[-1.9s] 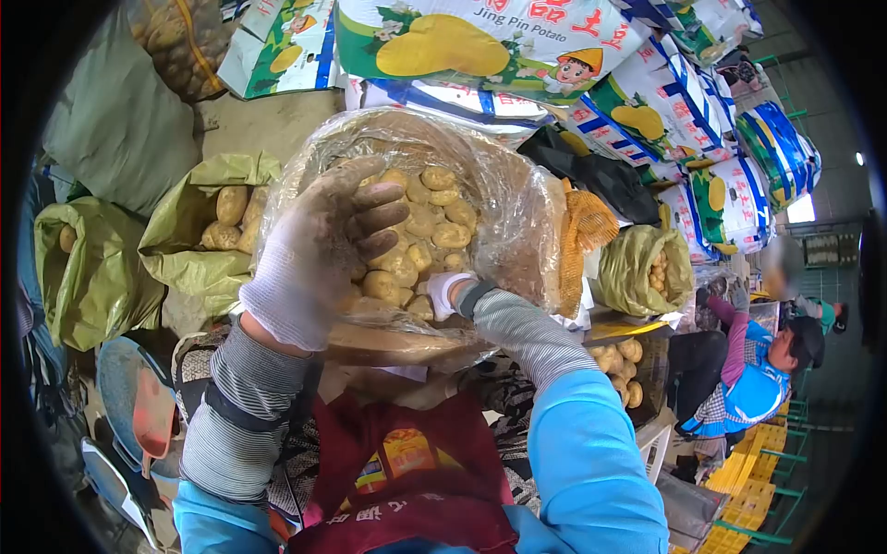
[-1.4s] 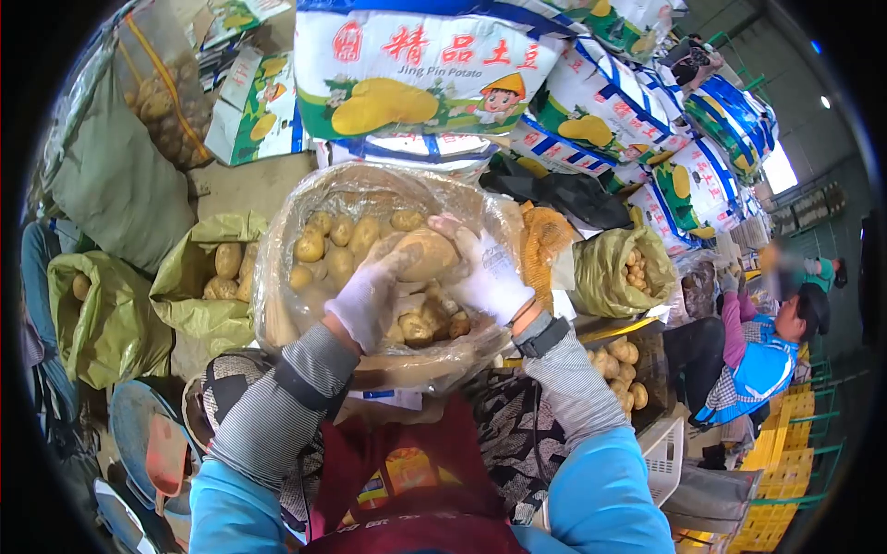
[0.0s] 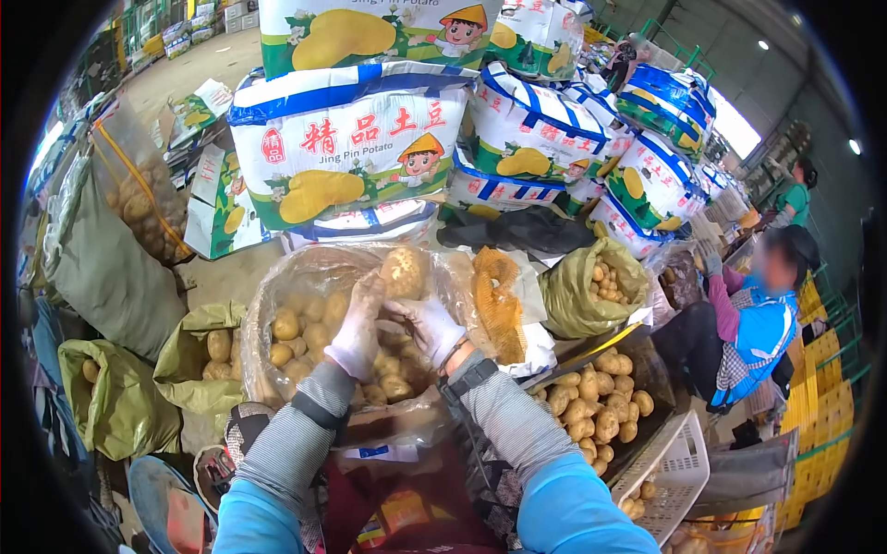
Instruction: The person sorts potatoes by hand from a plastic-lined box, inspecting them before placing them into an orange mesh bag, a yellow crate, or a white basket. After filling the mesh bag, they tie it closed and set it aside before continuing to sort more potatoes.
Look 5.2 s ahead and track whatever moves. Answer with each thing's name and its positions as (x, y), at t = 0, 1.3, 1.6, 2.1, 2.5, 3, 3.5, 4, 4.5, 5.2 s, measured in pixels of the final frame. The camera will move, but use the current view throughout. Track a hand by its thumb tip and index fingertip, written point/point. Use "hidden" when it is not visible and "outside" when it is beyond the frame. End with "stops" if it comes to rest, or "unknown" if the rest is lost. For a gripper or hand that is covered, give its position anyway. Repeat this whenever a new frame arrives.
large oblong potato: (403, 273) (374, 310) (383, 312) (391, 304) (401, 289) (402, 297) (379, 302) hidden hidden (400, 308)
left hand: (381, 289)/(387, 274) (374, 299)/(376, 288) (364, 291)/(386, 290) (391, 318)/(393, 287) (408, 323)/(393, 271) (404, 319)/(394, 269) (379, 303)/(373, 272) (356, 302)/(362, 285) (424, 361)/(429, 344) (365, 306)/(398, 314)
right hand: (386, 304)/(390, 277) (383, 337)/(395, 297) (385, 340)/(403, 276) (401, 284)/(397, 276) (389, 289)/(407, 270) (435, 255)/(426, 260) (395, 276)/(401, 282) (376, 302)/(409, 287) (407, 323)/(423, 314) (417, 281)/(421, 276)

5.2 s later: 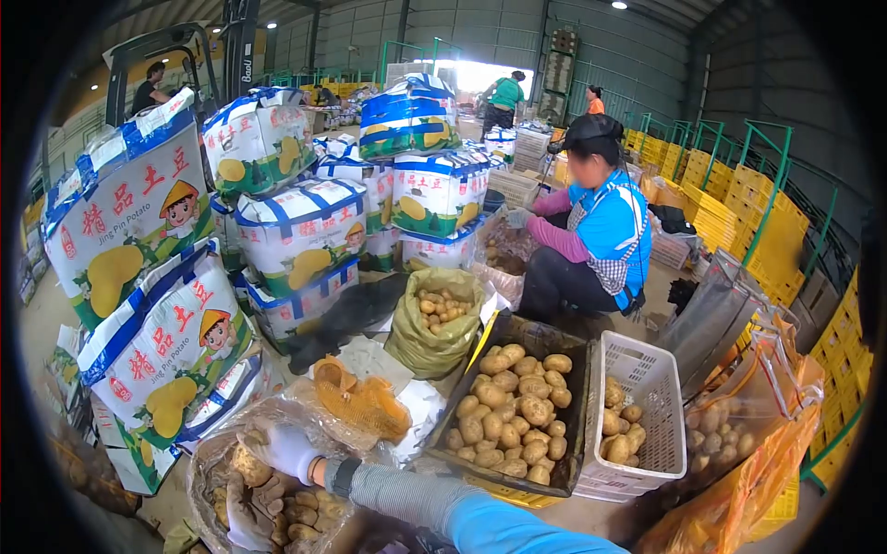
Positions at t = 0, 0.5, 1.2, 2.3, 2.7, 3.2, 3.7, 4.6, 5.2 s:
large oblong potato: (251, 461) (244, 458) (243, 460) (252, 477) (250, 472) (239, 478) (460, 396) hidden hidden
left hand: (233, 473)/(258, 465) (225, 478)/(225, 456) (234, 476)/(262, 471) (226, 468)/(253, 463) (238, 473)/(249, 462) (246, 483)/(244, 466) (220, 484)/(229, 470) (159, 506)/(177, 489) (178, 503)/(183, 487)
right hand: (243, 437)/(251, 429) (253, 420)/(250, 421) (240, 481)/(230, 437) (235, 444)/(234, 449) (240, 447)/(244, 439) (236, 455)/(232, 444) (447, 374)/(449, 371) (266, 481)/(257, 468) (243, 476)/(235, 480)

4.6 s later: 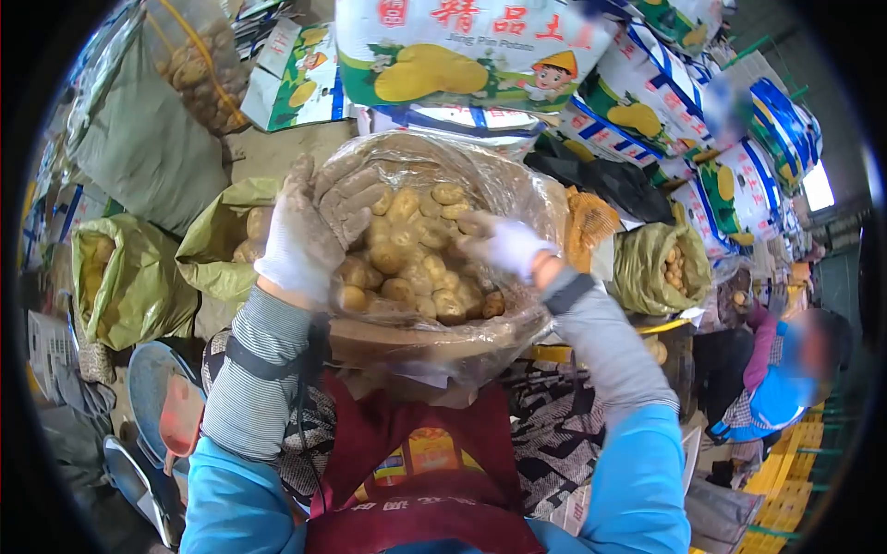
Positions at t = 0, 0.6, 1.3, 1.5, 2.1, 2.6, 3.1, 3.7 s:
round yellow potato: hidden (438, 220) (580, 243) (756, 367) hidden hidden hidden hidden
smooth oval potato: hidden hidden hidden hidden hidden hidden (360, 302) (499, 281)
left hand: (305, 159)/(356, 159) (348, 179)/(376, 166) (500, 215)/(514, 209) (462, 200)/(479, 204) (425, 205)/(446, 205) (312, 170)/(344, 163) (315, 163)/(346, 157) (440, 223)/(465, 238)
right hand: (467, 245)/(464, 219) (464, 222)/(433, 209) (570, 266)/(601, 216) (747, 377)/(764, 357) (728, 543)/(724, 547) (421, 288)/(418, 266) (370, 323)/(354, 289) (511, 302)/(494, 255)

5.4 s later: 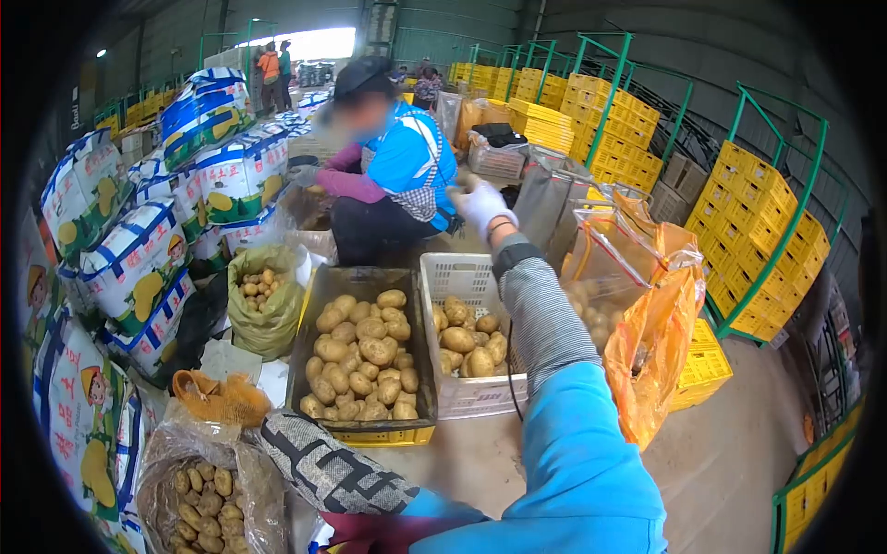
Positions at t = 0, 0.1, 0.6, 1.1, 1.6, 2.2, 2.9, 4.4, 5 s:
large dirt-flecked potato: hidden hidden outside outside (148, 499) (139, 497) (137, 491) hidden hidden
large golden-brown potato: hidden hidden hidden hidden hidden hidden hidden outside (174, 528)

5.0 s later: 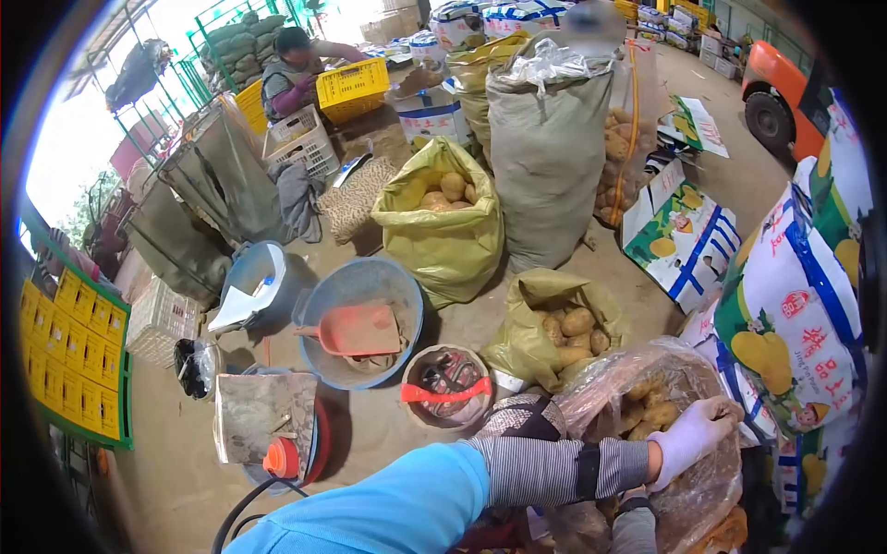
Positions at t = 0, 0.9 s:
large golden-brown potato: (674, 527) (711, 535)
left hand: (731, 423)/(738, 420) outside/(724, 512)
right hand: (616, 471)/(628, 457) (729, 527)/(734, 519)

